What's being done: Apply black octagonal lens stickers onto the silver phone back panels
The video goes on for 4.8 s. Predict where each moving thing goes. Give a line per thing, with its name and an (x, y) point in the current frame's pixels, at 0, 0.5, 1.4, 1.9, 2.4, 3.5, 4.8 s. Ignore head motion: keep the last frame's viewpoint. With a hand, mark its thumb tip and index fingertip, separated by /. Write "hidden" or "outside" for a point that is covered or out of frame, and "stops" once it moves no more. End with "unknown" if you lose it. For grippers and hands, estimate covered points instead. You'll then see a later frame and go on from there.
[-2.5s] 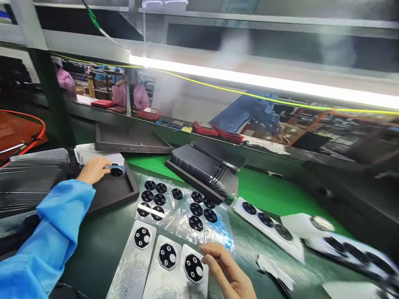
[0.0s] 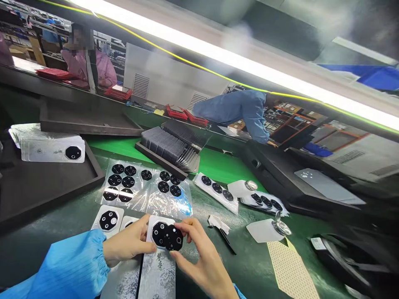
silver phone back panel: (158, 264) (155, 269) (154, 272) (151, 272) (149, 272) (140, 275) (137, 270)
black octagonal lens sticker: (173, 238) (161, 242) (160, 243) (158, 246) (155, 243) (153, 242) (150, 248)
left hand: (159, 255)/(160, 231) (153, 260)/(153, 241) (154, 260)/(157, 243) unknown
right hand: (177, 248)/(173, 229) (167, 254)/(162, 232) (165, 254)/(159, 233) (162, 259)/(158, 236) (172, 237)/(168, 222) (170, 237)/(164, 233) (160, 235)/(160, 250)

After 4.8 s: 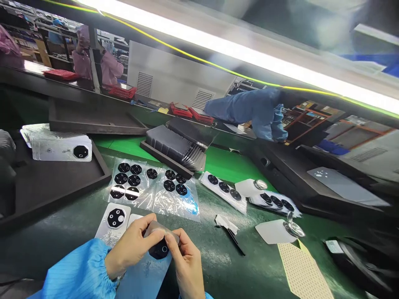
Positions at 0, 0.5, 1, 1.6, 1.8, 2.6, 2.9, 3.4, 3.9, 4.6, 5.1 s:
silver phone back panel: (146, 267) (126, 198) (72, 152) (72, 153) (67, 153) stops
silver phone back panel: (112, 228) (112, 228) (112, 228) (112, 228) (112, 228) (101, 252) (98, 255) (138, 244) (144, 222) stops
black octagonal lens sticker: (158, 247) (132, 199) (84, 155) stops
black octagonal lens sticker: (132, 193) (132, 193) (132, 193) (132, 193) (132, 193) (132, 194) (132, 196) (168, 196) (173, 199) stops
left hand: (166, 231)/(155, 236) (118, 198)/(118, 200) (76, 154)/(80, 153) (85, 160)/(87, 150) (111, 210)/(112, 196) (101, 239)/(115, 214) (103, 242)/(111, 206) (140, 236)/(148, 213) (145, 209)/(150, 198) (142, 209)/(148, 198) (141, 209)/(148, 198)

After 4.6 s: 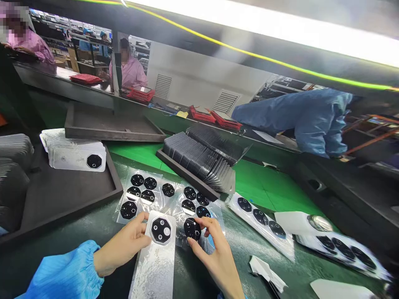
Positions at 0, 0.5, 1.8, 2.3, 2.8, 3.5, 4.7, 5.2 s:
silver phone back panel: (155, 259) (155, 261) (156, 265) stops
black octagonal lens sticker: (192, 229) (192, 230) (185, 231) (186, 232) (185, 232) (185, 232) (185, 232) (181, 234)
left hand: (154, 240)/(162, 224) (154, 241)/(162, 223) (158, 244)/(165, 229) (158, 244)/(165, 228) (158, 244)/(165, 227) (157, 244)/(164, 227) (157, 244)/(164, 228) (158, 246)/(165, 233)
right hand: (192, 235)/(194, 220) (191, 236)/(193, 221) (185, 240)/(186, 222) (186, 240)/(187, 222) (185, 240)/(186, 223) (185, 240)/(186, 223) (185, 240)/(186, 223) (180, 243)/(182, 224)

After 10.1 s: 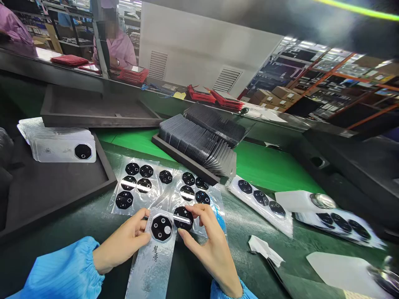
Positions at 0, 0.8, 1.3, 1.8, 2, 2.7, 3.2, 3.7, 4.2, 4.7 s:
silver phone back panel: (152, 257) (152, 257) (152, 258) (154, 258) (155, 258) (155, 254) (157, 226) stops
black octagonal lens sticker: (183, 218) (182, 219) (182, 219) (182, 219) (182, 219) (183, 218) (189, 213) stops
left hand: (156, 232)/(160, 223) (156, 234)/(161, 222) (155, 236)/(161, 223) (155, 237)/(162, 222) (154, 237)/(161, 222) (153, 231)/(158, 217) (148, 207)/(144, 196) (148, 206)/(145, 196) (147, 207)/(146, 195) (148, 205)/(145, 191)
right hand: (184, 226)/(185, 209) (184, 225)/(184, 209) (183, 225)/(183, 209) (184, 225)/(184, 209) (184, 225)/(184, 209) (184, 223)/(185, 207) (188, 219)/(192, 203) stops

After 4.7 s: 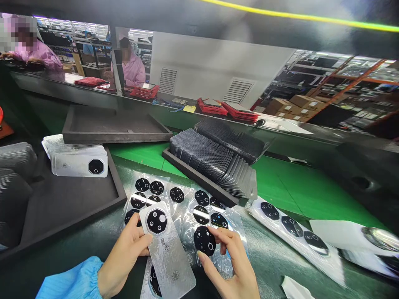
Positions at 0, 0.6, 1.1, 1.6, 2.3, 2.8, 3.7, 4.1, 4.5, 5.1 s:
silver phone back panel: (168, 251) (166, 246) (169, 250) (169, 250) (143, 270) (143, 274) stops
left hand: (159, 228)/(155, 211) (159, 229)/(155, 209) (159, 229)/(158, 209) (159, 229)/(156, 209) (155, 241)/(158, 227) (154, 243)/(160, 229) (155, 243)/(160, 228) (154, 242)/(156, 226) stops

